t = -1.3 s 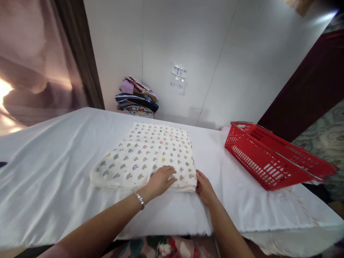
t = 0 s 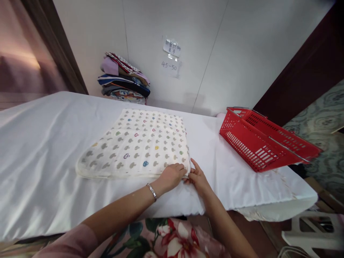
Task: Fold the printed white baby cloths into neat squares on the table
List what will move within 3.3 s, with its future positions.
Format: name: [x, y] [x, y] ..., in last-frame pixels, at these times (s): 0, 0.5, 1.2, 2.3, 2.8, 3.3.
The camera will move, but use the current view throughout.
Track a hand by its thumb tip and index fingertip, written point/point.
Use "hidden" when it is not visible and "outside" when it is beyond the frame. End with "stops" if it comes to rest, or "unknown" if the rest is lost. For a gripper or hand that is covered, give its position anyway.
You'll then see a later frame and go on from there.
left hand: [184, 175]/[184, 175] [185, 176]/[186, 176] [181, 177]/[185, 175] [189, 182]/[186, 183] unknown
right hand: [187, 175]/[191, 158] [189, 170]/[191, 158] [188, 161]/[189, 151] [183, 130]/[185, 132] [181, 122]/[182, 124] [182, 127]/[184, 128]

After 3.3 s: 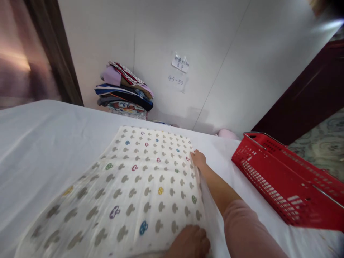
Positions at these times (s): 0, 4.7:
white mushroom-print baby cloth: [146, 176] [146, 189]
left hand: [209, 253]/[207, 245] [69, 190]/[73, 193]
right hand: [192, 153]/[193, 154] [148, 228]/[144, 217]

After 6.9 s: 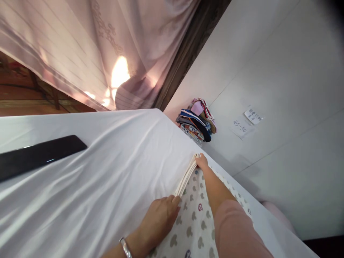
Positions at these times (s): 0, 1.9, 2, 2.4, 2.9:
white mushroom-print baby cloth: [207, 217] [204, 211] stops
left hand: [177, 207]/[178, 209] [163, 201]/[169, 194] stops

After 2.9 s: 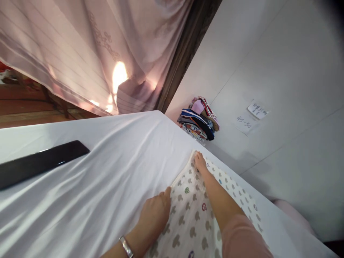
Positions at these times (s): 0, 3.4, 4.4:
right hand: [194, 157]/[194, 153] [239, 190]/[243, 190] [191, 155]/[195, 153]

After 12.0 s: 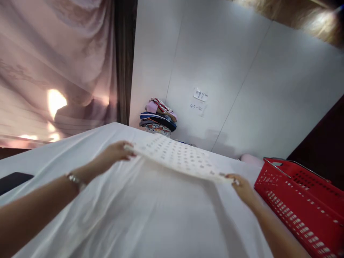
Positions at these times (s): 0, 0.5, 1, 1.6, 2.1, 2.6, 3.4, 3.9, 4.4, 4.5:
white mushroom-print baby cloth: [180, 156] [174, 178] [176, 179] [173, 179] [171, 178] stops
left hand: [136, 154]/[134, 147] [112, 202]/[111, 198] [118, 211]/[128, 205] [160, 210]/[161, 209] [160, 209]/[160, 212] [160, 211]/[160, 213] [159, 208]/[160, 212] [158, 208]/[159, 213] [158, 214]/[158, 214] [157, 212]/[157, 213]
right hand: [234, 183]/[228, 178] [227, 230]/[220, 227] [211, 232]/[202, 224] [177, 215]/[173, 215] [178, 217]/[173, 217] [178, 218]/[173, 215] [177, 219]/[173, 216] [180, 216]/[174, 212] [178, 222]/[173, 217] [180, 222]/[172, 217]

